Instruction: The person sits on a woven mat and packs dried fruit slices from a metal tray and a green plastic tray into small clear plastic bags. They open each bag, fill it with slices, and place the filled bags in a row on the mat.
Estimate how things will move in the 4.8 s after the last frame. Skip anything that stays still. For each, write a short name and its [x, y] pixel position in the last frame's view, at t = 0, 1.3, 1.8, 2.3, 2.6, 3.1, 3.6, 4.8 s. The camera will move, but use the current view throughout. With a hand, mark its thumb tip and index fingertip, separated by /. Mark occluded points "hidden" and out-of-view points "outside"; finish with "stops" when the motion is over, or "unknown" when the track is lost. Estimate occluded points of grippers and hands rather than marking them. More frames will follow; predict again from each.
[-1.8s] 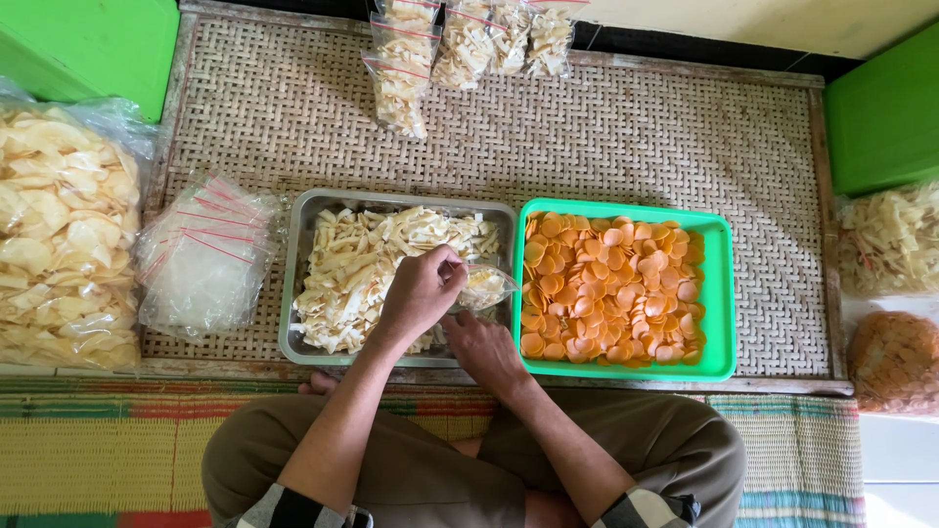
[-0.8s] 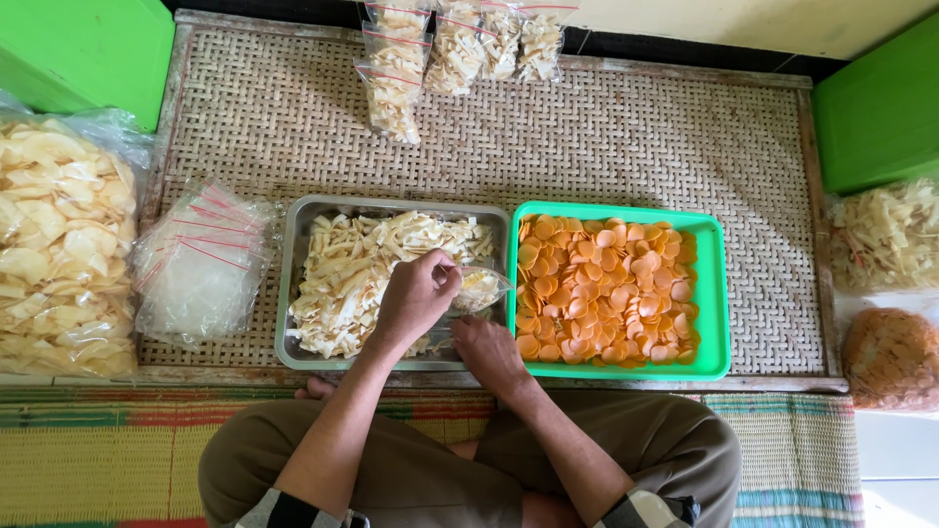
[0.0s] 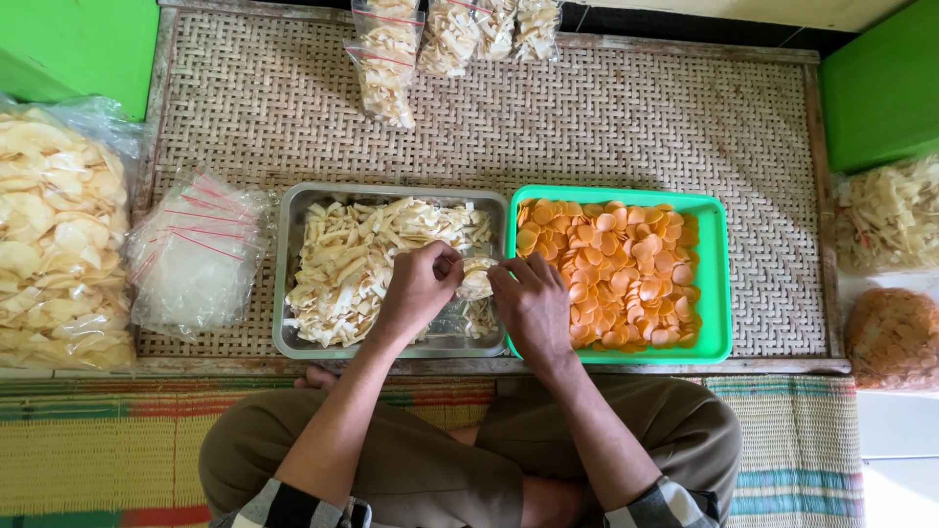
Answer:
right hand: [494, 274]/[492, 278] [501, 286]/[502, 288] [500, 288]/[501, 287] [500, 289]/[499, 289] [501, 288]/[499, 289] [474, 311]/[472, 305] [428, 319]/[431, 316] [494, 280]/[492, 279]

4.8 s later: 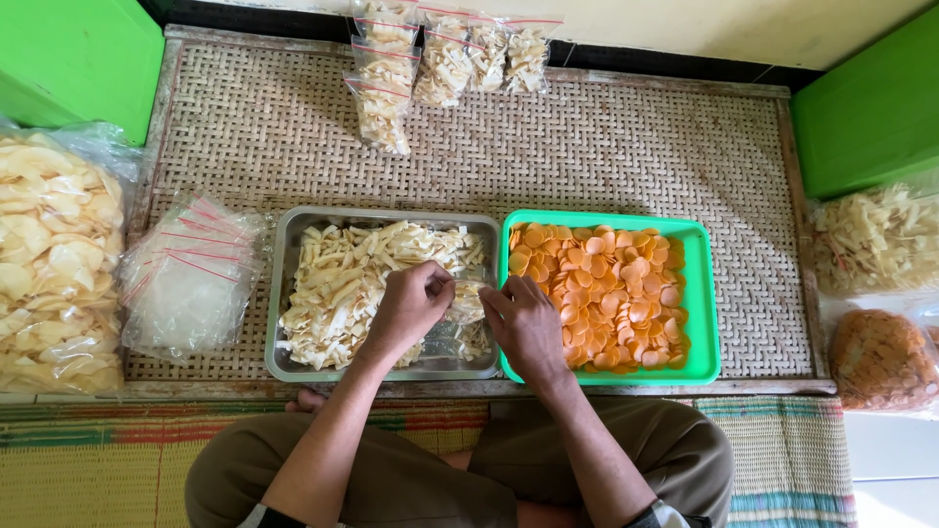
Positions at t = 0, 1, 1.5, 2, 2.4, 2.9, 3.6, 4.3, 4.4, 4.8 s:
right hand: [485, 299]/[483, 298] [428, 342]/[426, 347] [432, 341]/[437, 342] [490, 328]/[487, 323] [484, 302]/[487, 302] [503, 300]/[490, 292] [486, 331]/[478, 314] [431, 360]/[435, 359] [433, 360]/[437, 358] [498, 325]/[490, 323]

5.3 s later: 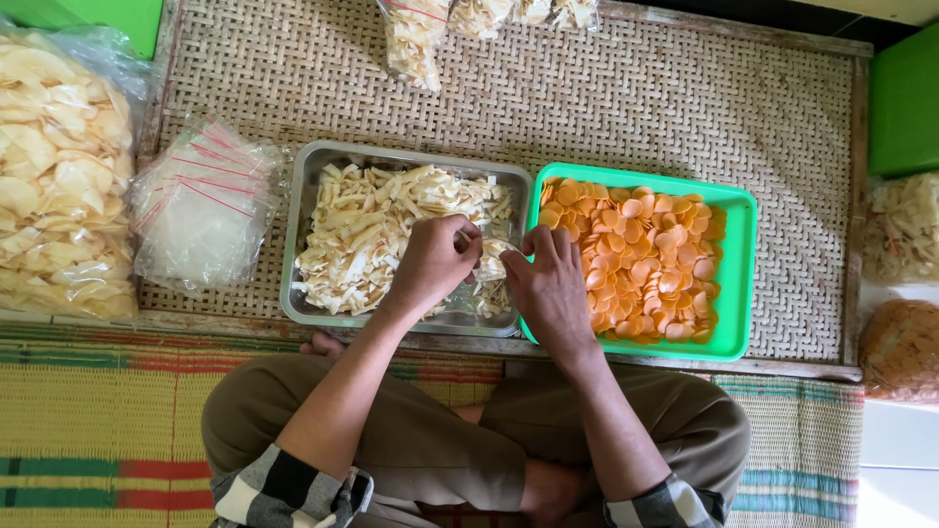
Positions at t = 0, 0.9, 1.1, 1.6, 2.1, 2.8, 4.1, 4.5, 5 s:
left hand: [484, 244]/[484, 243] [474, 244]/[473, 239] [479, 247]/[481, 246] [473, 227]/[480, 222] [467, 226]/[473, 222] [472, 237]/[479, 234] [469, 230]/[469, 233] stops
right hand: [507, 263]/[507, 264] [523, 286]/[491, 258] [527, 283]/[492, 257] [509, 294]/[505, 283] [488, 294]/[479, 295] [514, 285]/[519, 277] [474, 307]/[468, 302] [436, 309]/[442, 304] [458, 304]/[462, 303]

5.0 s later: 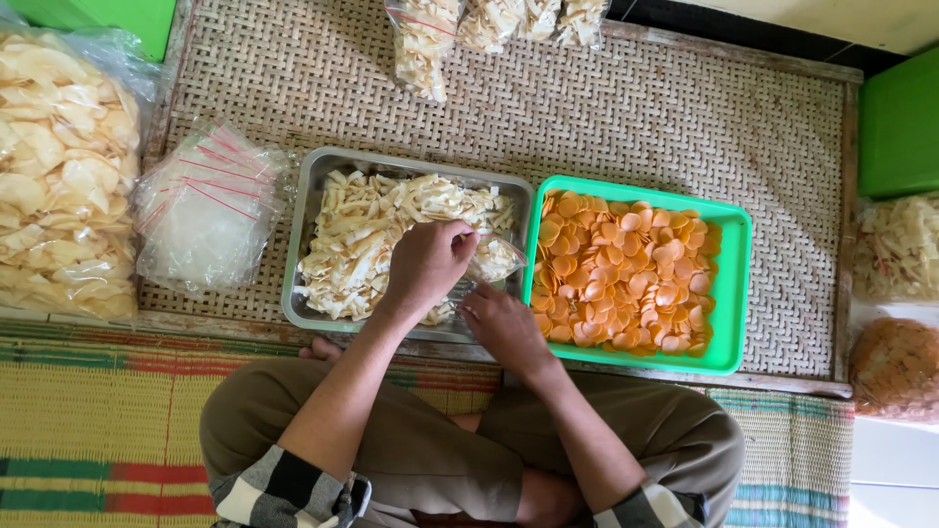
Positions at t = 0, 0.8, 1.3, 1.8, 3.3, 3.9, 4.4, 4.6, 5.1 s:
left hand: [476, 238]/[477, 245] [491, 251]/[492, 250] [473, 239]/[478, 234] [472, 237]/[477, 235] [481, 246]/[485, 245] stops
right hand: [460, 313]/[463, 312] [512, 268]/[505, 261] [505, 321]/[504, 302] [510, 307]/[499, 297] [504, 290]/[509, 288] [504, 259]/[507, 249] [454, 314]/[455, 302] [440, 325]/[451, 298] [455, 317]/[462, 315]

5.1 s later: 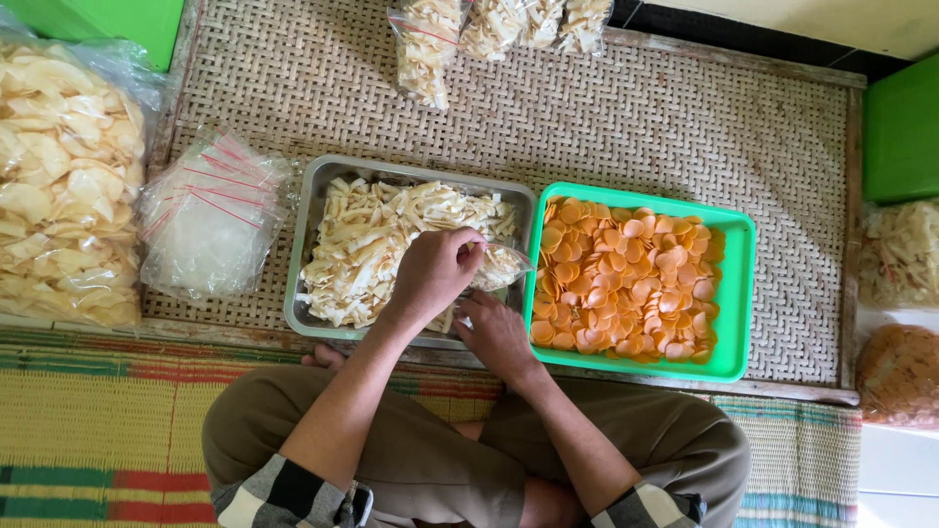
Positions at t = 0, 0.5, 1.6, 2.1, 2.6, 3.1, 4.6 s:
right hand: [456, 323]/[463, 321] [463, 320]/[464, 320] [517, 281]/[522, 273] [504, 275]/[507, 262] [507, 316]/[508, 301] [448, 315]/[451, 307] [512, 269]/[519, 268]

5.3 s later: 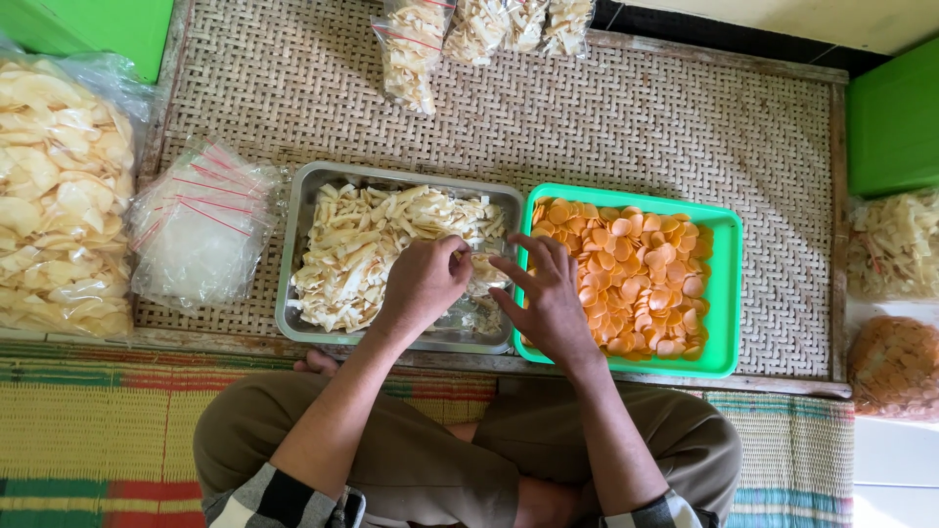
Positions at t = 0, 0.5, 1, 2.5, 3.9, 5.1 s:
right hand: [491, 291]/[488, 262] [443, 330]/[447, 315] [449, 317]/[453, 313] [504, 303]/[495, 285] [503, 273]/[504, 269] [506, 297]/[488, 272]

